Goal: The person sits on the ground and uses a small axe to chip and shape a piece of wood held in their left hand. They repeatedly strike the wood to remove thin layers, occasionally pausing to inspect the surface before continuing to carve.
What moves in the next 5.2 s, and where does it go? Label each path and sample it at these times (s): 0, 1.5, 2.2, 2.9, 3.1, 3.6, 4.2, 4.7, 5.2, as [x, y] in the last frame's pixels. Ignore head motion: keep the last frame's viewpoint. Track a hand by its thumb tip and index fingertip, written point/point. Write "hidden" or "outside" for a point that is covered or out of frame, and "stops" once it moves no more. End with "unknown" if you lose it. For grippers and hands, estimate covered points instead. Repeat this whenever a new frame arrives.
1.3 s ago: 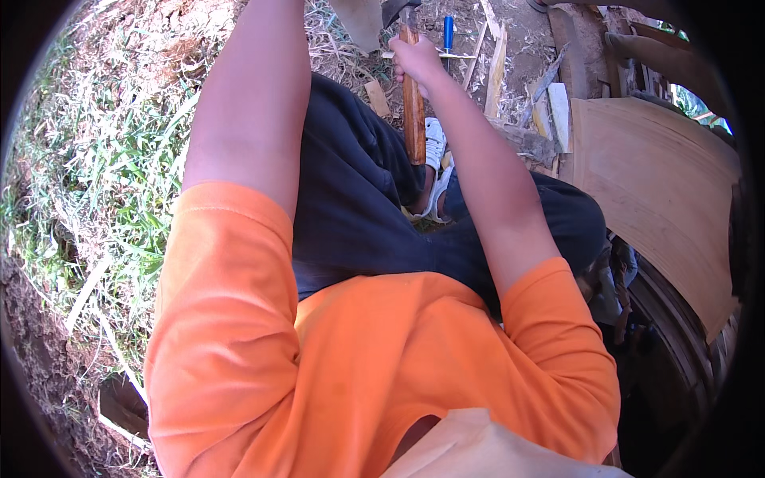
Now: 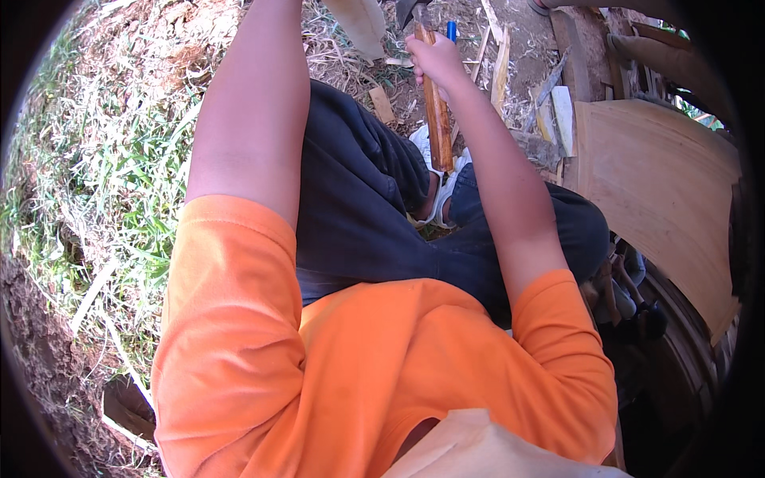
small axe with wooden handle: [433, 86] [560, 135] [547, 146] [518, 140] [508, 134] [498, 99] [475, 74] [451, 50] [450, 54]
curved flat piece of wood: [357, 20] [454, 37] [429, 28] [373, 8] [373, 9] [390, 4] [391, 5] [364, 2] [355, 3]
right hand: [407, 42]/[410, 45] [542, 86]/[544, 72] [528, 93]/[525, 88] [501, 91]/[499, 82] [496, 88]/[492, 84] [489, 36]/[488, 31] [472, 3]/[475, 2] outside outside

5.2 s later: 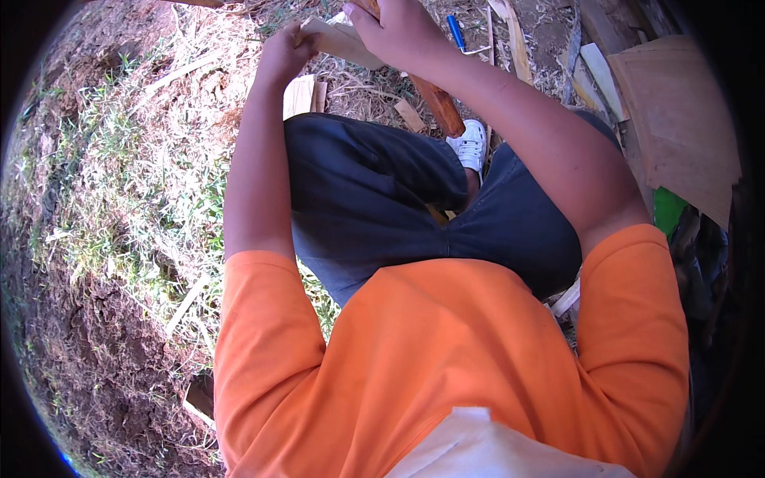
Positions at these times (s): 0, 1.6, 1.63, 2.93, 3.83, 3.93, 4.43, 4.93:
small axe with wooden handle: [409, 60] [434, 58] [429, 49] [429, 63] [432, 63] [430, 51] [427, 49] [417, 50]
curved flat piece of wood: [339, 41] [356, 37] [355, 38] stops
left hand: [317, 39]/[309, 33] [331, 30]/[324, 16] [329, 32]/[321, 18] [323, 29]/[316, 29] [326, 28]/[317, 29] [321, 30]/[313, 31] stops
right hand: [344, 13]/outside [377, 16]/[389, 0] [373, 13]/outside [380, 33]/[391, 27] [380, 30]/[390, 19] [373, 7]/outside [378, 2]/outside [355, 3]/outside

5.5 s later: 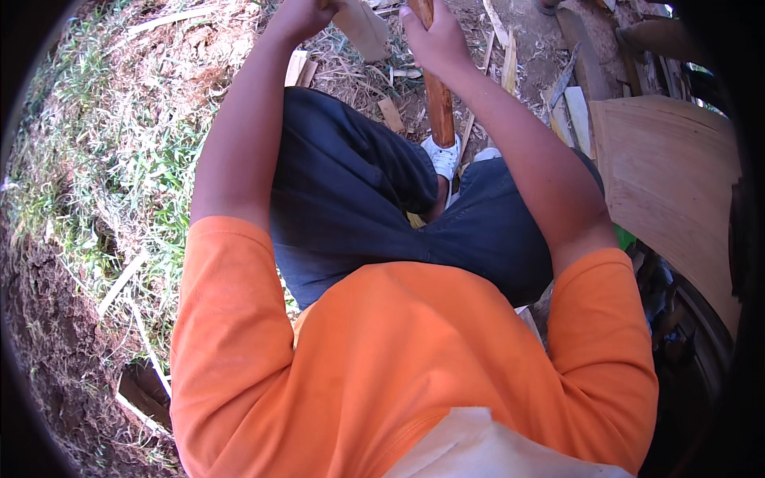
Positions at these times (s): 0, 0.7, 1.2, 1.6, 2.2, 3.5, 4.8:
small axe with wooden handle: [433, 62] [439, 70] [440, 62] [445, 68] [440, 73] [444, 88] [440, 80]
curved flat piece of wood: [360, 25] [357, 27] [357, 28] [363, 27] [373, 18] [379, 37] [367, 36]
left hand: [329, 8]/[322, 5] [330, 11]/[318, 10] [333, 9]/[326, 6] [333, 10]/[327, 6] [334, 1]/outside [361, 7]/[351, 4] [333, 9]/[329, 4]
right hand: [400, 16]/[410, 17] [398, 12]/[405, 6] [403, 0]/outside [404, 12]/[412, 6] [399, 25]/[405, 15] [408, 52]/[414, 51] [409, 28]/[420, 19]

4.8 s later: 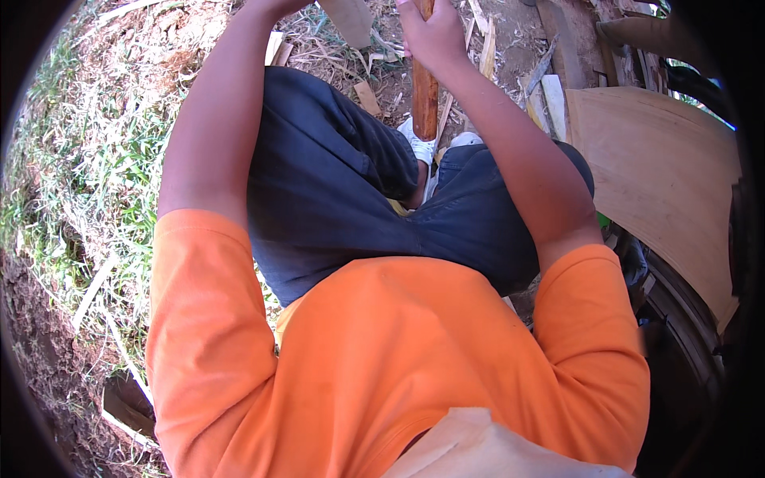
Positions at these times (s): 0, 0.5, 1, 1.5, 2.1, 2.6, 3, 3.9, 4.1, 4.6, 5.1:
small axe with wooden handle: [424, 62] [417, 50] [416, 46] [412, 43] [414, 69] [416, 73] [413, 70] [424, 75] [420, 75] [404, 74] [407, 65]
curved flat piece of wood: [348, 17] [342, 14] [337, 16] [337, 16] [345, 14] [344, 18] [346, 19] [352, 30] [350, 35] [342, 30] [344, 31]
right hand: [396, 8]/[406, 0] outside outside outside [380, 30]/[387, 25] [381, 28]/[388, 25] [380, 27]/[386, 23] [386, 34]/[390, 23] [385, 34]/[386, 30] [371, 32]/[375, 30] [363, 10]/[370, 2]

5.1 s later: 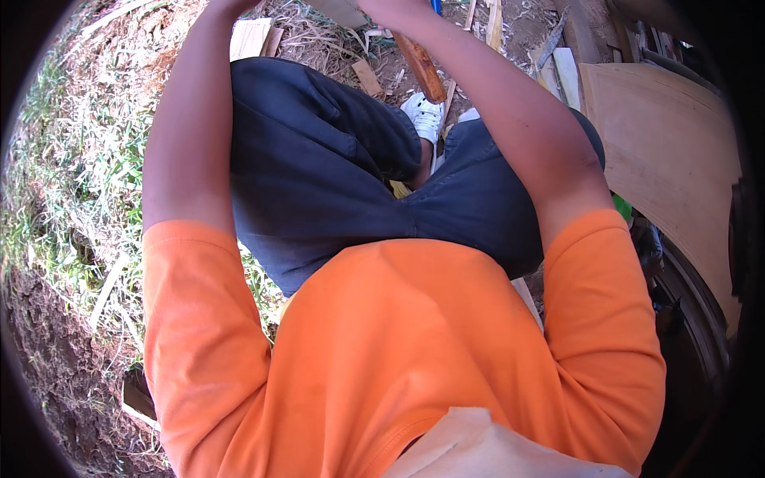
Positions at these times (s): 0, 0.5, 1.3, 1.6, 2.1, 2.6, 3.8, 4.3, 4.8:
small axe with wooden handle: [406, 41] [416, 44] [405, 44] [426, 44] [397, 57] [404, 62] [395, 50] [385, 53] [393, 53]
curved flat piece of wood: [337, 10] [339, 12] [334, 9] [326, 2] [317, 6] [310, 7] [306, 11] [309, 11] [312, 9]
left hand: outside outside outside outside outside [261, 5]/outside [254, 3]/outside [257, 5]/outside outside
right hand: outside outside [368, 5]/[378, 0] outside [362, 11]/[371, 7] [369, 29]/[376, 26] outside [342, 7]/outside [352, 15]/[359, 11]

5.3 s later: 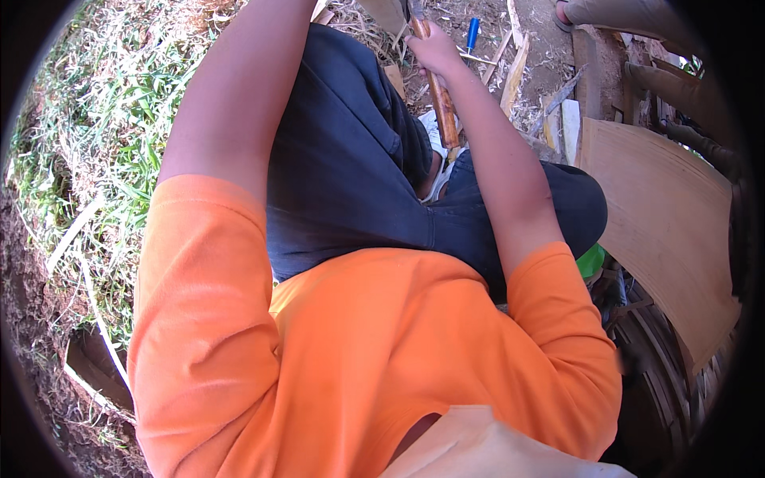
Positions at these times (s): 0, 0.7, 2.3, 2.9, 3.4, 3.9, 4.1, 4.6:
small axe with wooden handle: [434, 72] [439, 77] [431, 76] [436, 78] [422, 76] [421, 78] [432, 83] [451, 76]
curved flat piece of wood: [382, 12] [380, 17] [379, 20] [378, 19] [371, 21] [379, 24] [378, 25] [399, 5]
right hand: [406, 45]/[412, 37] [414, 40]/[415, 29] [407, 48]/[411, 40] [420, 46]/[423, 45] [404, 38]/[410, 35] [399, 44]/[408, 34] [411, 53]/[421, 42] [440, 25]/[442, 25]

